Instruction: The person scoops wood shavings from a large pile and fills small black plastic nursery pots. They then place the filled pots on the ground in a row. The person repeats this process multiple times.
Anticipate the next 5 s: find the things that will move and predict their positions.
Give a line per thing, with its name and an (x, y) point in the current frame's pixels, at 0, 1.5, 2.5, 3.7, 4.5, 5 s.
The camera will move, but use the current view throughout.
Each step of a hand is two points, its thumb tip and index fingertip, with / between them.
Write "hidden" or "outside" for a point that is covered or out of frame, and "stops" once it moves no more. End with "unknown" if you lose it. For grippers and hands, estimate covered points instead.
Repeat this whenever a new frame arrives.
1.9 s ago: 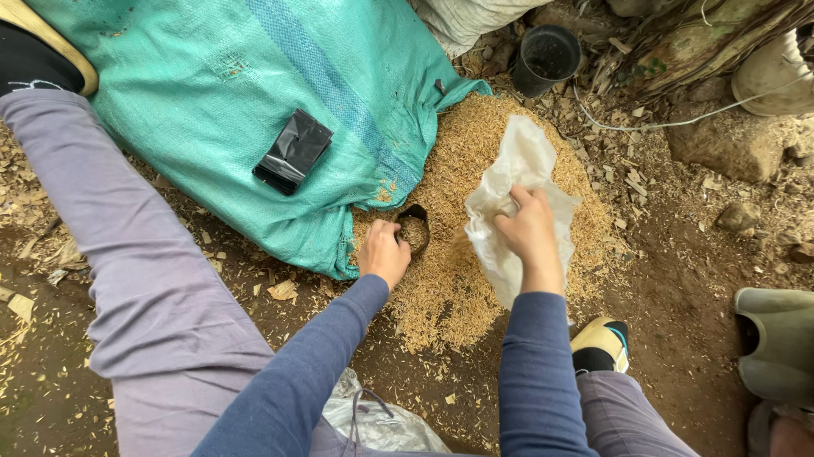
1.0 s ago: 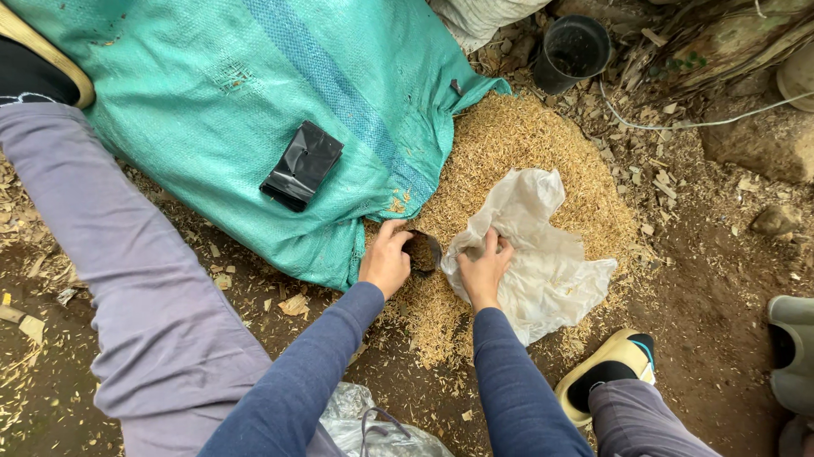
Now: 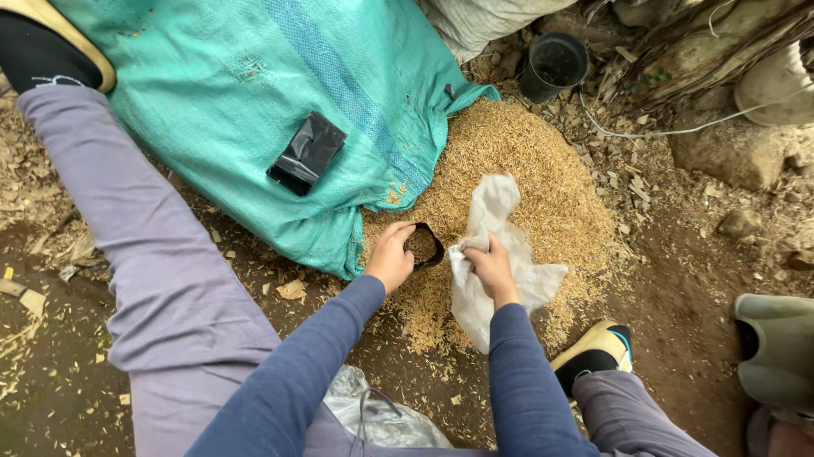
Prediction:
small black plastic nursery pot: (424, 246) (416, 248) (395, 229) (422, 241) (418, 242) (416, 244)
translucent white plastic bag: (499, 263) (509, 228) (481, 261) (466, 239) (502, 254) (502, 285)
left hand: (406, 252)/(412, 226) (403, 257)/(405, 243) (380, 240)/(385, 220) (406, 249)/(413, 225) (405, 250)/(410, 238) (402, 227)/(397, 227)
right hand: (462, 246)/(467, 229) (505, 231)/(498, 212) (419, 276)/(424, 245) (445, 252)/(442, 216) (479, 268)/(473, 232) (446, 293)/(455, 266)

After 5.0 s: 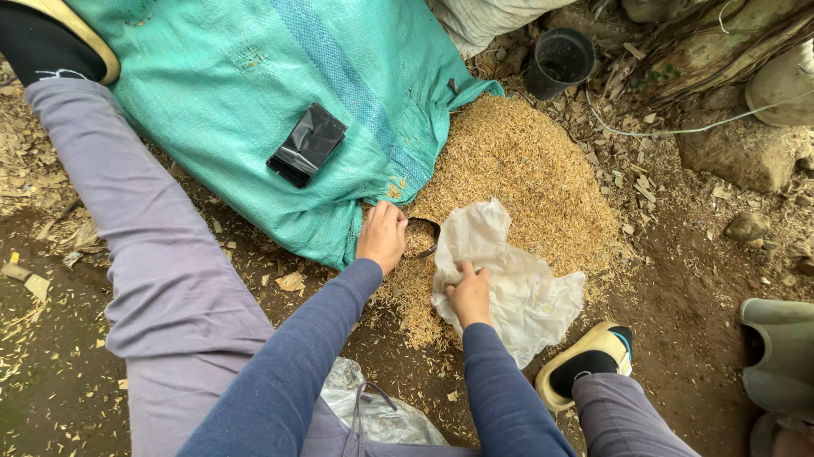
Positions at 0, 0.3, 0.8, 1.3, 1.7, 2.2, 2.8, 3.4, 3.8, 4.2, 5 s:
small black plastic nursery pot: (420, 237) (416, 238) (415, 238) (414, 237) (409, 226) (440, 167) (459, 183) (440, 216) (439, 216) (428, 201) (430, 180)
translucent white plastic bag: (504, 279) (509, 284) (471, 235) (479, 224) (492, 266) (435, 351) stops
left hand: (406, 220)/(401, 220) (402, 224)/(393, 225) (393, 223)/(392, 213) (403, 231)/(387, 234) (391, 208)/(400, 216) (419, 179)/(423, 186) (386, 164)/(409, 172) (402, 181)/(447, 201) (406, 186)/(435, 208) (396, 190)/(429, 189) (403, 192)/(423, 166)
right hand: (448, 287)/(458, 261) (456, 276)/(466, 259) (448, 243)/(445, 226) (478, 240)/(472, 214) (450, 267)/(457, 239) (445, 156)/(459, 171) (495, 147)/(478, 157) (452, 178)/(452, 166) (435, 186)/(435, 168) (452, 162)/(478, 166) (437, 191)/(461, 182)

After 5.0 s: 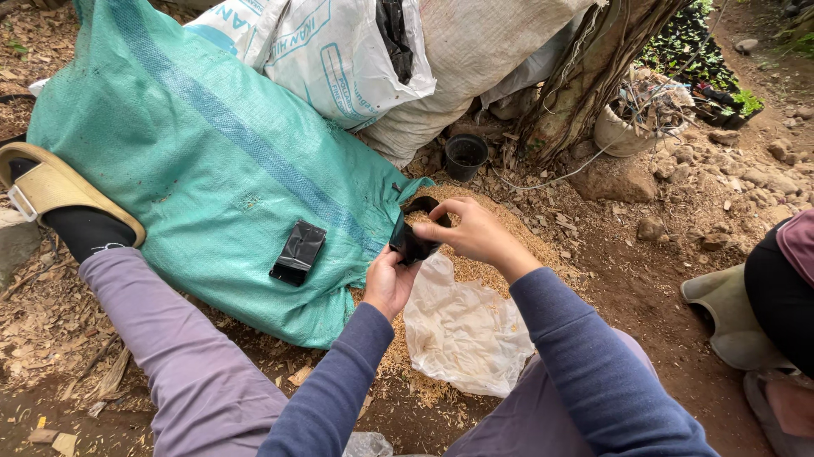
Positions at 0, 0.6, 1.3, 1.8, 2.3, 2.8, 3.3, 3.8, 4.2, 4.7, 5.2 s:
small black plastic nursery pot: (417, 231) (410, 217) (408, 205) (386, 219) (370, 237) (361, 250) (384, 248) (406, 266) (414, 255) (400, 257) (396, 282)
left hand: (400, 250)/(408, 229) (405, 248)/(391, 208) (402, 235)/(375, 199) (382, 255)/(355, 203) (334, 234)/(352, 234) (331, 263)/(345, 255) (375, 278)/(379, 248) (399, 294)/(390, 256) (418, 293)/(395, 250) (371, 257)/(386, 263) (371, 261)/(403, 261)
right hand: (425, 227)/(437, 221) (444, 209)/(452, 200) (419, 243)/(423, 236) (419, 203)/(412, 211) (382, 211)/(375, 218) (356, 217)/(352, 220) (388, 221)/(387, 225) (408, 235)/(411, 224) (444, 241)/(439, 239) (405, 243)/(424, 218) (415, 258)/(423, 258)

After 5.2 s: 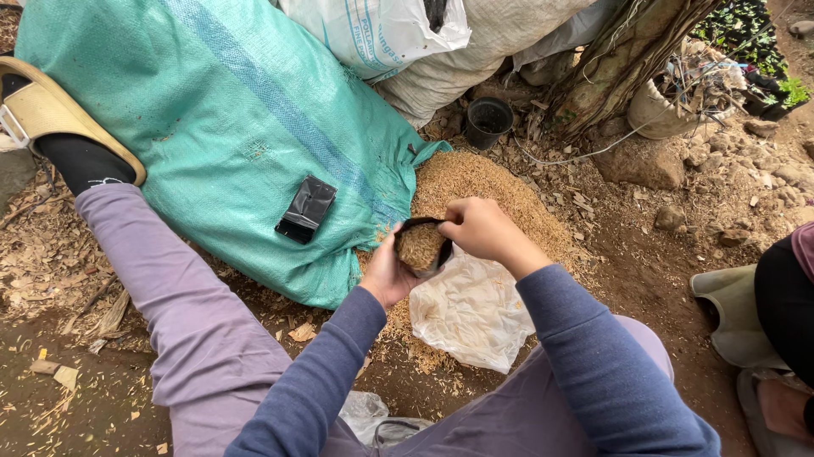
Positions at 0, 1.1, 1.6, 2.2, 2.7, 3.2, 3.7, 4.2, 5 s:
small black plastic nursery pot: (422, 246) (386, 244) (377, 261) (385, 264) (427, 273) (431, 269) (395, 258) (385, 259) (406, 275)
translucent white plastic bag: (469, 308) (469, 308) (467, 294) (473, 310) (463, 251) (460, 240) (467, 255) (467, 326) (446, 244)
left hand: (399, 223)/(430, 226) (353, 231)/(387, 232) (351, 243)/(382, 248) (353, 242)/(375, 253) (397, 246)/(420, 254) (401, 241)/(429, 252) (364, 233)/(392, 239) (360, 238)/(384, 244) (382, 255)/(398, 260)
right hand: (447, 224)/(454, 225) (452, 278)/(461, 264) (411, 314)/(412, 280) (428, 302)/(437, 286) (458, 268)/(450, 244) (463, 262)/(451, 236) (470, 279)/(462, 257) (423, 353)/(420, 330) (436, 263)/(435, 240)

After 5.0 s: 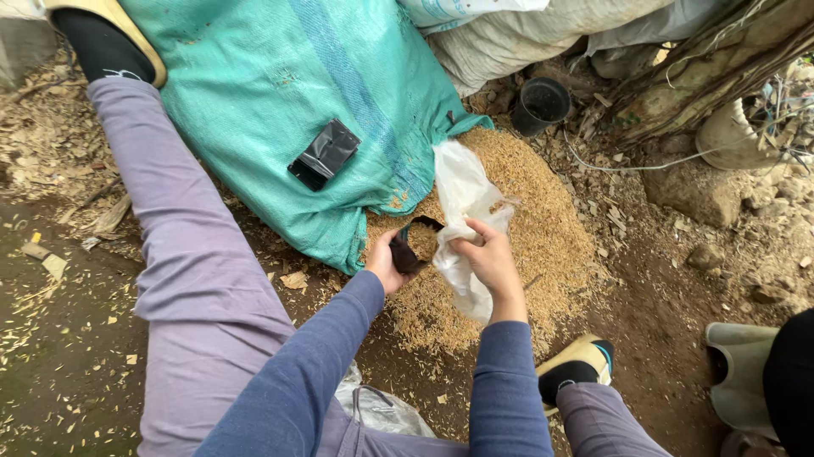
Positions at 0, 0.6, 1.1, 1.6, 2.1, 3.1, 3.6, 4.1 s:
small black plastic nursery pot: (417, 246) (357, 182) (242, 154) (251, 142) (259, 131) (424, 177) (432, 201) (411, 205)
translucent white plastic bag: (468, 226) (449, 296) stops
left hand: (397, 221)/(412, 229) (324, 155)/(358, 147) (128, 121)/(188, 105) unknown
right hand: (451, 242)/(455, 219) (401, 175)/(399, 176) (239, 93)/(241, 109) unknown

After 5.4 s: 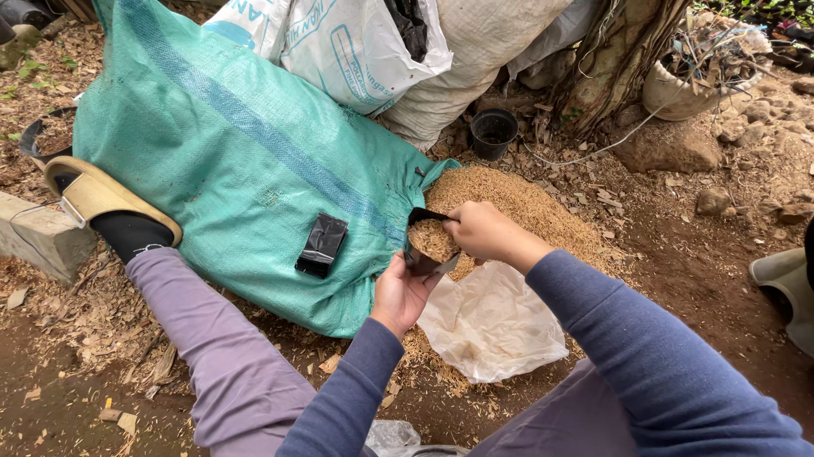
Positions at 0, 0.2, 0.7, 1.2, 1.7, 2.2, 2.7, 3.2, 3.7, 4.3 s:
small black plastic nursery pot: (431, 242) (438, 248) (409, 250) (315, 252) (351, 231) (380, 234) (400, 229) (450, 204) (466, 181) (543, 154)
left hand: (405, 257)/(416, 248) (426, 277)/(418, 244) (361, 253)/(389, 244) (270, 250)/(303, 234) (332, 255)/(342, 239) (374, 266)/(363, 221) (404, 266)/(369, 216) (383, 267)/(385, 292) (397, 318)/(379, 298) (355, 241)/(344, 229)
right hand: (446, 224)/(449, 231) (437, 218)/(436, 218) (411, 219)/(410, 223) (324, 227)/(324, 224) (351, 208)/(354, 195) (377, 208)/(379, 198) (413, 206)/(413, 215) (471, 177)/(465, 183) (487, 150)/(477, 157) (545, 116)/(548, 110)

